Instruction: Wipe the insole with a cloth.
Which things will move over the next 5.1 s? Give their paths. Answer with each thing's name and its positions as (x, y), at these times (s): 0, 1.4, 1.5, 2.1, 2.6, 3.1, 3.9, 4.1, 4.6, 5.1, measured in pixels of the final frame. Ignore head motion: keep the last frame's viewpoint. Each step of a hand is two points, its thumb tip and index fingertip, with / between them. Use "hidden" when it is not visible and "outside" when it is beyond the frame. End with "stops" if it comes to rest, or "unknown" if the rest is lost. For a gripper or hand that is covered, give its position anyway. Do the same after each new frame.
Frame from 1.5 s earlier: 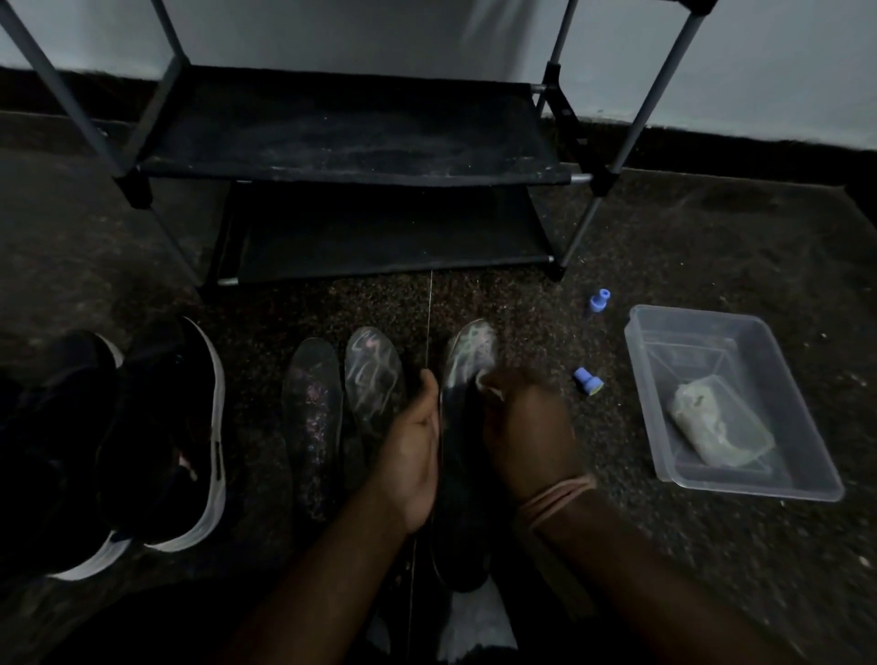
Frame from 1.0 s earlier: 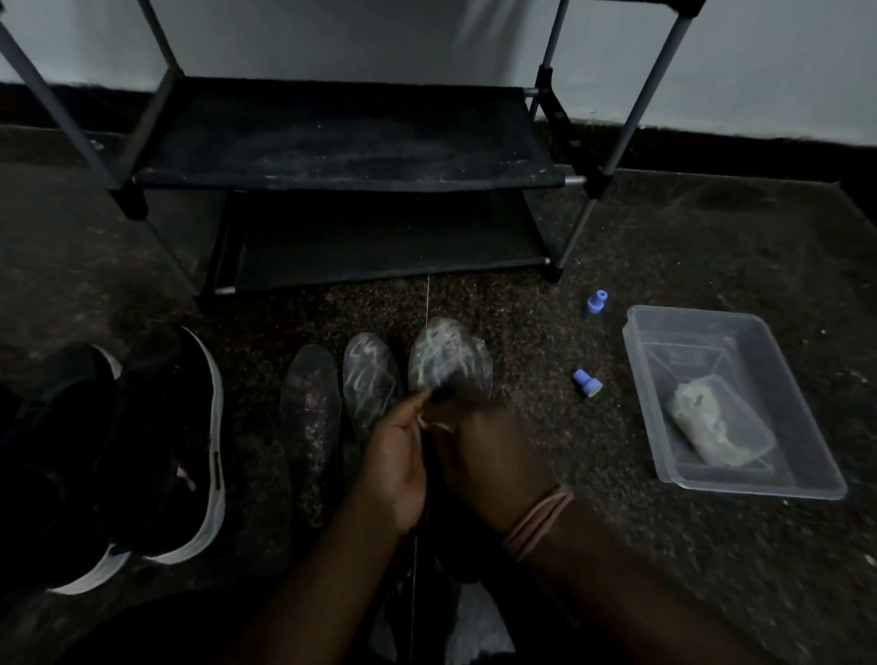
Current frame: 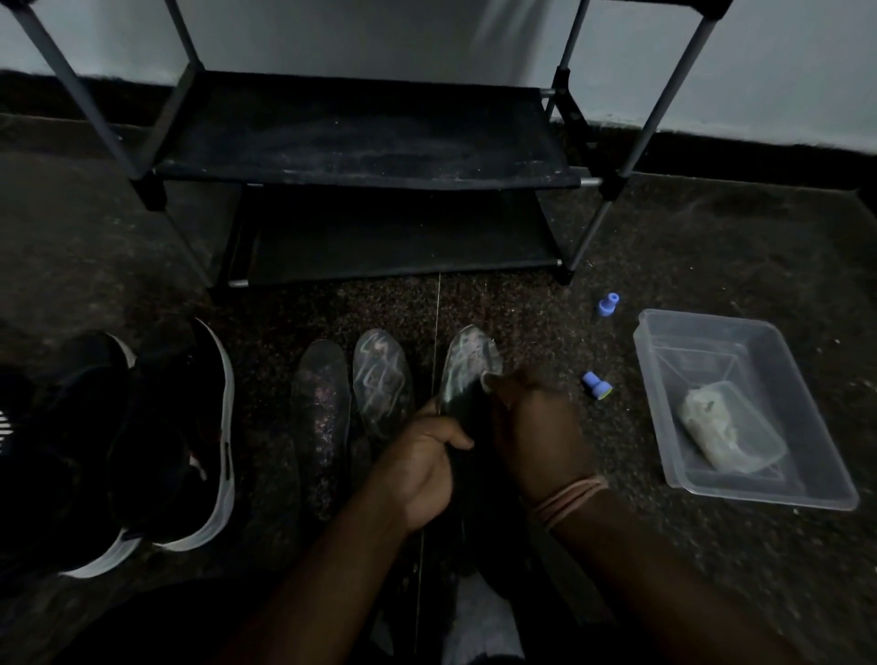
black insole: (476, 452) (448, 397) (453, 395) (459, 485) (478, 502) (491, 505) (502, 502) (504, 506) (497, 480) (506, 483)
small white cloth: (488, 383) (426, 408) (444, 399) (444, 401) (466, 405) (484, 387) (486, 387) (477, 419) (526, 369) (504, 393)
left hand: (467, 447)/(482, 393) (402, 360)/(480, 371) (413, 369)/(483, 377) (431, 384)/(479, 389) (452, 391)/(493, 392) (464, 393)/(502, 395) (470, 400)/(505, 395) (457, 393)/(501, 395) (441, 391)/(451, 375) (469, 397)/(484, 382)
right hand: (489, 407)/(482, 396) (425, 439)/(416, 423) (440, 430)/(432, 415) (461, 430)/(436, 404) (464, 408)/(457, 402) (480, 388)/(481, 408) (484, 386)/(473, 387) (467, 398)/(455, 407) (531, 343)/(521, 352) (491, 385)/(489, 400)

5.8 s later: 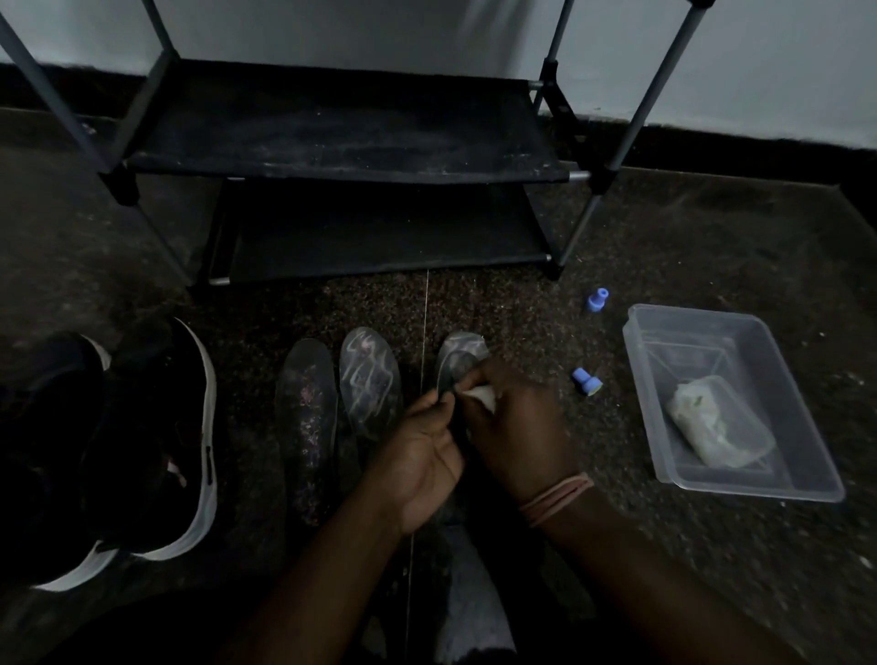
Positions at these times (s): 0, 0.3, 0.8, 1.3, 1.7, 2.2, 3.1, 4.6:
black insole: (496, 494) (496, 494) (492, 502) (481, 491) (488, 489) (479, 507) (477, 511) (481, 495)
small white cloth: (480, 396) (490, 389) (467, 396) (481, 386) (474, 383) (456, 404) (458, 406) (484, 395)
left hand: (461, 400)/(478, 383) (466, 402)/(484, 384) (443, 373)/(478, 377) (420, 378)/(476, 388) (436, 382)/(486, 390) (436, 382)/(491, 390) (432, 383)/(485, 388) (437, 375)/(496, 399)
right hand: (467, 399)/(461, 390) (477, 390)/(472, 379) (447, 398)/(445, 385) (476, 381)/(474, 366) (471, 388)/(461, 380) (440, 402)/(437, 411) (443, 408)/(430, 411) (475, 397)/(466, 402)

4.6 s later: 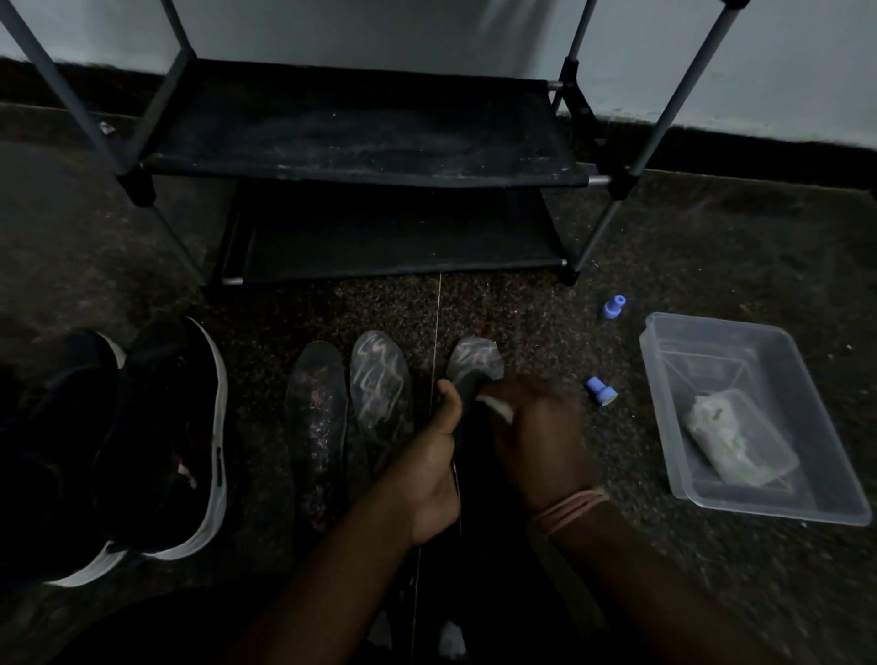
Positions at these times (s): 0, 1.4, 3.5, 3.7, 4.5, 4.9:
black insole: (491, 507) (474, 456) hidden (472, 433) (495, 443) (543, 444)
small white cloth: (496, 406) (482, 400) (447, 425) (518, 379) (571, 426) (594, 411)
left hand: (448, 383)/(508, 409) (437, 368)/(501, 389) unknown
right hand: (487, 408)/(477, 411) (471, 405)/(459, 382) (442, 418)/(429, 406) (515, 380)/(503, 366) (564, 392)/(568, 388) (567, 423)/(587, 388)

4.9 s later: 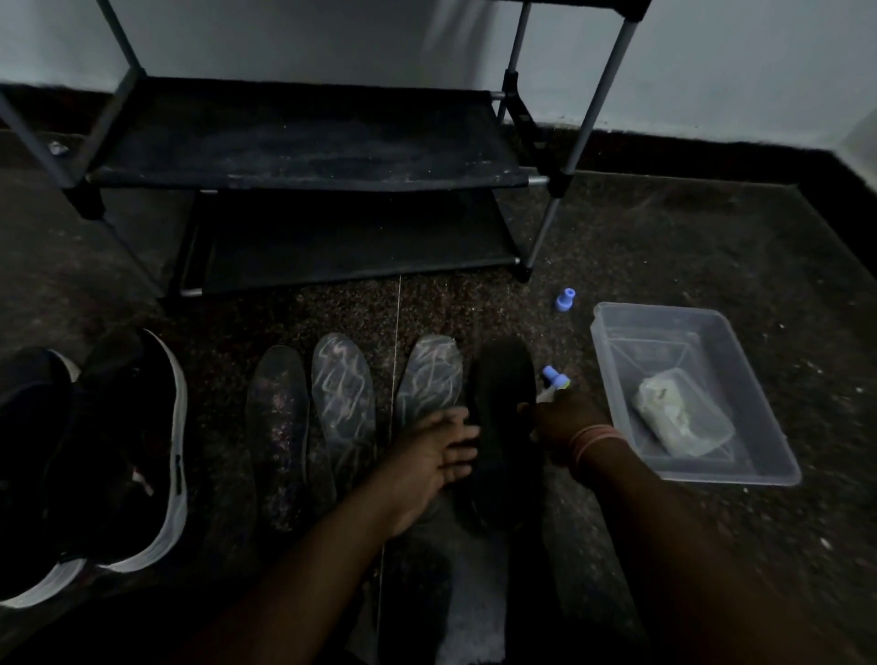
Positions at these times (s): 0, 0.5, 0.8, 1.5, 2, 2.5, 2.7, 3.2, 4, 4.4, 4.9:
black insole: (502, 432) (510, 443) (520, 436) stops
black insole with white streaks: (428, 404) (428, 415) (433, 425) (402, 471) outside (383, 559) (390, 498) (402, 431) (411, 439) (409, 439) (366, 423)
small white cloth: (547, 396) (515, 389) (473, 415) (490, 438) outside (409, 524) (366, 533) (418, 442) (375, 471) (379, 462) (367, 497)
left hand: (461, 424)/(474, 413) (421, 418)/(411, 396) (418, 422)/(411, 397) (402, 451)/(420, 402) (330, 519)/(420, 520) (356, 460)/(432, 462) (356, 428)/(436, 440) (382, 405)/(431, 399) (382, 403)/(439, 408) (360, 394)/(444, 405) (358, 396)/(408, 394)
right hand: (522, 410)/(540, 376) (492, 402)/(508, 388) (455, 420)/(460, 442) (473, 436)/(477, 436) outside (401, 528)/(394, 518) (373, 544)/(349, 538) (417, 445)/(406, 453) (382, 494)/(365, 489) (386, 481)/(368, 476) (370, 517)/(367, 530)

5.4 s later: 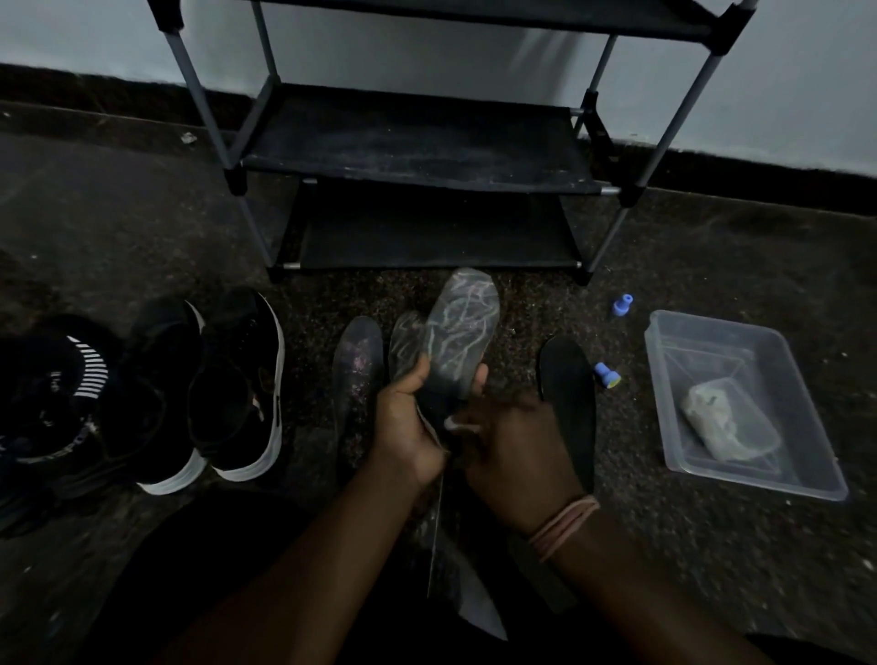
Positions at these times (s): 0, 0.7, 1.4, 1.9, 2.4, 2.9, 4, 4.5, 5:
black insole with white streaks: (454, 358) (457, 334) (470, 333) (464, 319) (453, 324) (491, 334) (507, 345) (497, 338) (504, 353)
small white cloth: (462, 425) (434, 422) (518, 383) (501, 395) (474, 401) (520, 350) (531, 350) (493, 354) (517, 351)
left hand: (433, 357)/(464, 356) (433, 355)/(443, 327) (475, 349)/(485, 342) (460, 333)/(482, 329) (454, 332)/(475, 322) (490, 350)/(508, 342) (479, 345)/(527, 355) (469, 342)/(520, 354) (481, 342)/(521, 349)
right hand: (464, 438)/(452, 439) (440, 433)/(424, 427) (510, 384)/(502, 377) (495, 399)/(486, 390) (473, 402)/(462, 396) (518, 353)/(514, 362) (528, 354)/(524, 365) (490, 357)/(483, 367) (516, 352)/(509, 361)

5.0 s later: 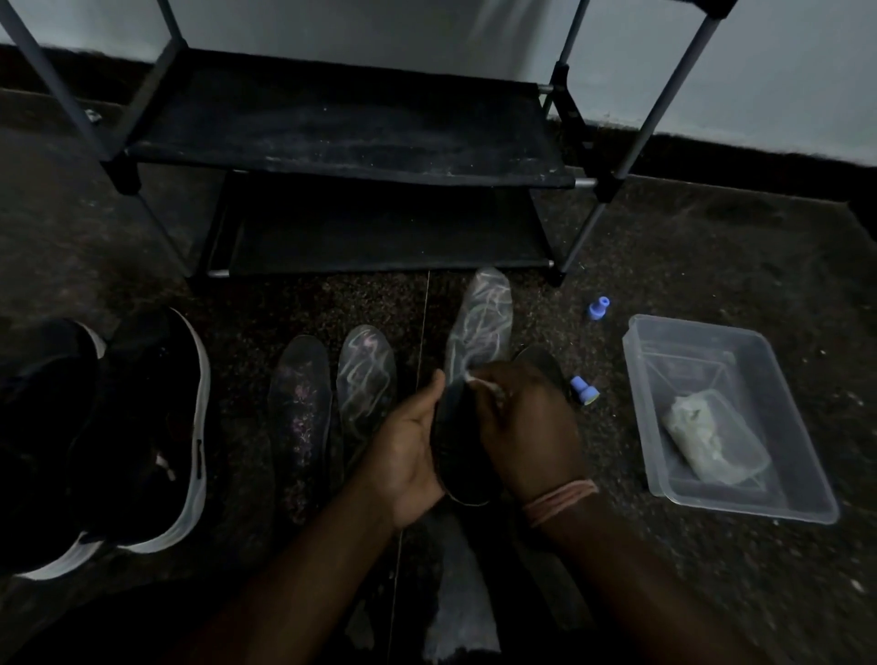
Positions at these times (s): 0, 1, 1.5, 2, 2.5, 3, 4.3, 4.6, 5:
black insole with white streaks: (467, 385) (428, 381) (446, 390) (471, 405) (449, 397) (432, 395) (466, 423) (426, 407) (446, 398)
small white cloth: (482, 384) (466, 387) (455, 403) (507, 373) (458, 389) (428, 425) (449, 407) (424, 445) (448, 409)
left hand: (440, 373)/(488, 379) (410, 346)/(466, 363) (428, 368)/(484, 384) (447, 378)/(494, 383) (432, 369)/(484, 379) (378, 348)/(471, 372) (444, 398)/(491, 402) (390, 365)/(450, 374) (395, 366)/(475, 384)
right hand: (481, 387)/(474, 396) (456, 383)/(449, 378) (445, 399)/(438, 408) (509, 374)/(504, 388) (461, 395)/(450, 403) (428, 427)/(414, 430) (440, 403)/(427, 404) (411, 440)/(399, 444) (441, 414)/(430, 416)

